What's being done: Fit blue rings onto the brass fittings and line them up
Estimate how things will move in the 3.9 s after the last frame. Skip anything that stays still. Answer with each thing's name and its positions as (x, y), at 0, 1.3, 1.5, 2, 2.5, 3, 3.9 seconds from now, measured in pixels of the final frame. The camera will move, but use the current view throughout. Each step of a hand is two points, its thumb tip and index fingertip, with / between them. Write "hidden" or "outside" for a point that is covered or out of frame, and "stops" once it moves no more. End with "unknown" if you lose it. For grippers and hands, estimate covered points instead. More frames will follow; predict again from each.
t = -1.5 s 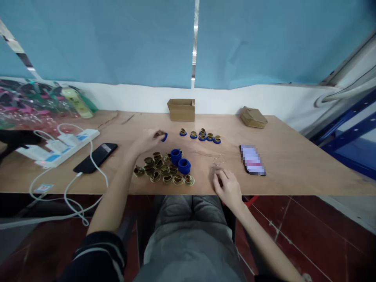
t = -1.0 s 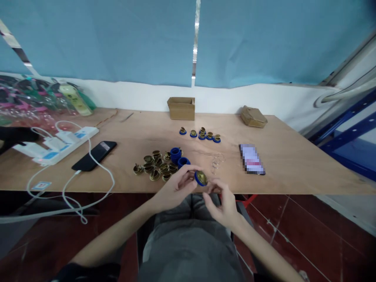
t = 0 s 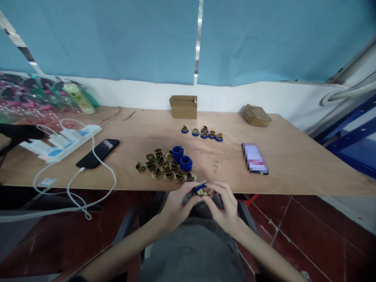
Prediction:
brass fitting: (201, 192) (197, 194) (198, 196) (198, 198) (198, 191) (199, 188) (210, 177)
blue ring: (199, 187) (195, 189) (198, 191) (200, 193) (198, 191) (198, 189) (183, 164)
left hand: (197, 195)/(202, 185) (200, 202)/(202, 185) (200, 202)/(204, 188) (201, 209)/(206, 189) (198, 200)/(203, 185) (196, 197)/(199, 179) (185, 166)/(184, 167)
right hand: (206, 195)/(207, 186) (206, 196)/(203, 188) (207, 195)/(205, 191) (204, 194)/(206, 194) (203, 193)/(204, 197) (210, 186)/(206, 186) (215, 176)/(214, 178)

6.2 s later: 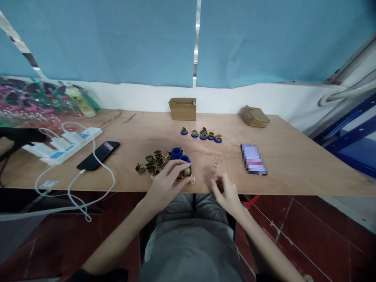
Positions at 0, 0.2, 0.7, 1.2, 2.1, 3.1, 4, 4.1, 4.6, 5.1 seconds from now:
brass fitting: (186, 171) (170, 167) (160, 186) (157, 179) (159, 175) stops
brass fitting: (219, 136) (219, 136) (219, 136) (219, 136) (211, 152) (190, 205) (188, 209) (188, 210) (189, 210) (191, 206)
blue ring: (218, 140) (218, 140) (218, 140) (218, 140) (208, 153) (189, 200) (186, 203) (187, 204) (188, 205) (191, 203)
left hand: (189, 175)/(190, 165) (176, 171)/(174, 162) (165, 191)/(167, 185) (160, 181)/(159, 173) (184, 198)/(188, 195) (193, 215)/(196, 193) (191, 214)/(194, 196) stops
right hand: (213, 181)/(213, 179) (212, 180)/(212, 178) (212, 180)/(210, 178) (211, 173)/(210, 172) (214, 154)/(213, 154) (197, 206)/(195, 200) (195, 206)/(190, 201) (196, 206)/(191, 202) (197, 205)/(194, 205) (200, 204)/(197, 207)

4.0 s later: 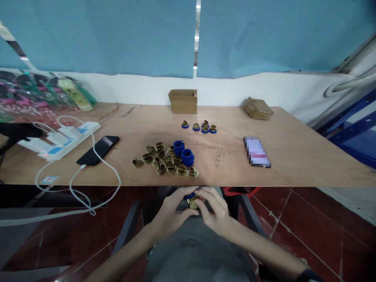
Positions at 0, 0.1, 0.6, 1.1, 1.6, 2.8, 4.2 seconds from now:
brass fitting: (192, 202) (193, 203) (193, 203) (196, 200) (194, 200) (198, 198) (213, 175)
blue ring: (190, 197) (192, 197) (193, 199) (196, 196) (193, 200) (194, 202) (178, 143)
left hand: (195, 207)/(197, 189) (195, 207)/(199, 191) (196, 208)/(199, 191) (194, 206)/(198, 190) (194, 209)/(197, 188) (192, 200)/(192, 198) (185, 157)/(188, 156)
right hand: (200, 199)/(194, 194) (200, 199)/(196, 196) (201, 198)/(198, 198) (204, 197)/(201, 200) (202, 202)/(199, 204) (201, 196)/(204, 199) (218, 177)/(219, 182)

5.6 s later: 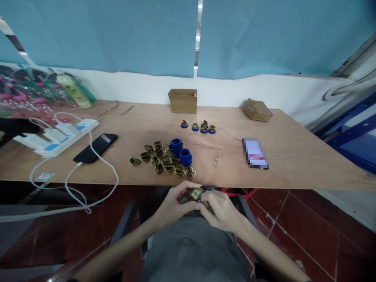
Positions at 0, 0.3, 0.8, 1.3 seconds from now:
brass fitting: (196, 194) (198, 196) (197, 193) (187, 187)
left hand: (202, 206)/(201, 188) (202, 207)/(202, 191) (198, 204)/(201, 189) (190, 196)/(192, 182)
right hand: (199, 203)/(202, 207) (201, 203)/(203, 209) (203, 203)/(206, 210) (221, 157)/(218, 159)

